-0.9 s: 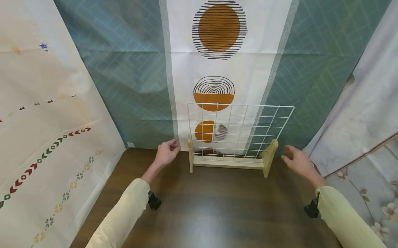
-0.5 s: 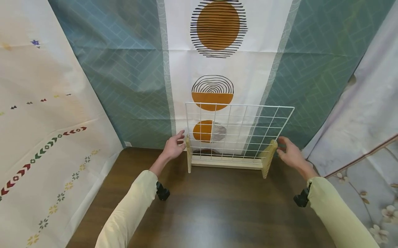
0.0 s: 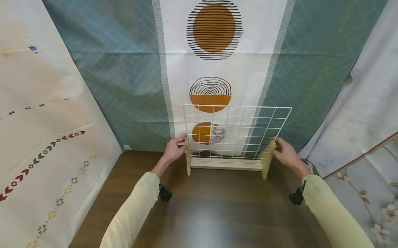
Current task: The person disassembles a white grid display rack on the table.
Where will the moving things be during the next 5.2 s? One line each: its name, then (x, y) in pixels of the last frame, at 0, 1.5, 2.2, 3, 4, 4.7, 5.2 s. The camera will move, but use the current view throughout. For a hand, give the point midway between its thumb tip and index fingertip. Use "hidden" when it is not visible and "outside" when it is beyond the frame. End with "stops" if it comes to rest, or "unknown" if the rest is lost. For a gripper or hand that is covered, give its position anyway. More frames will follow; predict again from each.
white wire grid panel: (232, 136) (230, 138) (228, 141) (224, 144) (219, 147) (216, 150) (213, 152)
wooden rack stand: (227, 163) (225, 167) (223, 170) (220, 173) (217, 176) (213, 178) (210, 180)
left hand: (185, 140) (182, 145) (178, 150) (174, 155) (169, 161) (165, 169) (163, 173)
right hand: (272, 144) (269, 146) (266, 147) (262, 148) (257, 149) (253, 148) (249, 148)

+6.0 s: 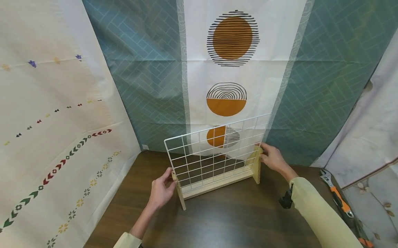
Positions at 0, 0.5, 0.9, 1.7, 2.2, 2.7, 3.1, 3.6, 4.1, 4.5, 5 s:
white wire grid panel: (221, 156) (219, 156) (216, 156) (213, 156) (211, 157) stops
wooden rack stand: (220, 183) (218, 183) (216, 183) (213, 183) (211, 184) (209, 184) stops
left hand: (174, 177) (172, 179) (170, 180) (167, 183) (165, 186) stops
right hand: (256, 150) (253, 150) (252, 149) (247, 147) (244, 146) (242, 145) (242, 145) (227, 155) (208, 162) (204, 160) (204, 160)

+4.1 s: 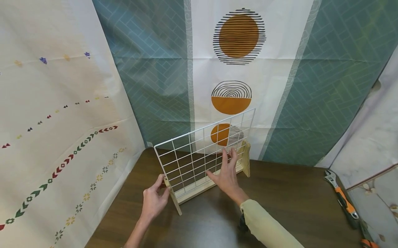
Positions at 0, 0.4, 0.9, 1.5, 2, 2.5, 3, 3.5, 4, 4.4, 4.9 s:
white wire grid panel: (212, 154) (212, 154) (212, 155) (212, 154) (210, 149) (210, 141) (211, 133) (211, 123) (222, 124) (230, 130) (239, 134)
right hand: (212, 160) (208, 158) (208, 158) (208, 158) (208, 153) (206, 146) (207, 138) (209, 131) (220, 132) (228, 139) (237, 143)

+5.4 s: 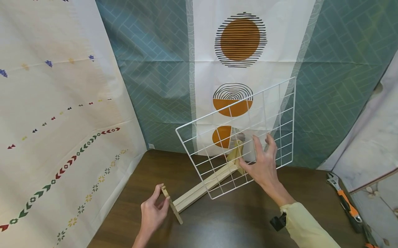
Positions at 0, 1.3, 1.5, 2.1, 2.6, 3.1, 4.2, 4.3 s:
white wire grid panel: (245, 140) (249, 147) (249, 148) (250, 153) (249, 158) (250, 162) (251, 167) (251, 168)
wooden rack stand: (208, 185) (204, 185) (204, 186) (201, 186) (199, 185) (196, 186) (191, 186) (191, 186)
left hand: (164, 192) (162, 197) (161, 198) (160, 201) (158, 203) (157, 205) (155, 210) (155, 209)
right hand: (245, 148) (248, 153) (249, 155) (250, 158) (250, 162) (250, 164) (250, 169) (250, 169)

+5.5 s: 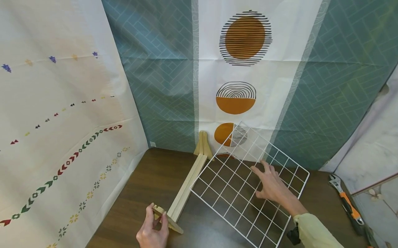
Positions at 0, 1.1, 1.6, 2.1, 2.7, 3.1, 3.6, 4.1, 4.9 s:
white wire grid panel: (254, 182) (250, 189) (247, 191) (246, 193) (244, 196) (243, 196) stops
right hand: (252, 180) (250, 186) (247, 187) (247, 189) (244, 193) (242, 194) stops

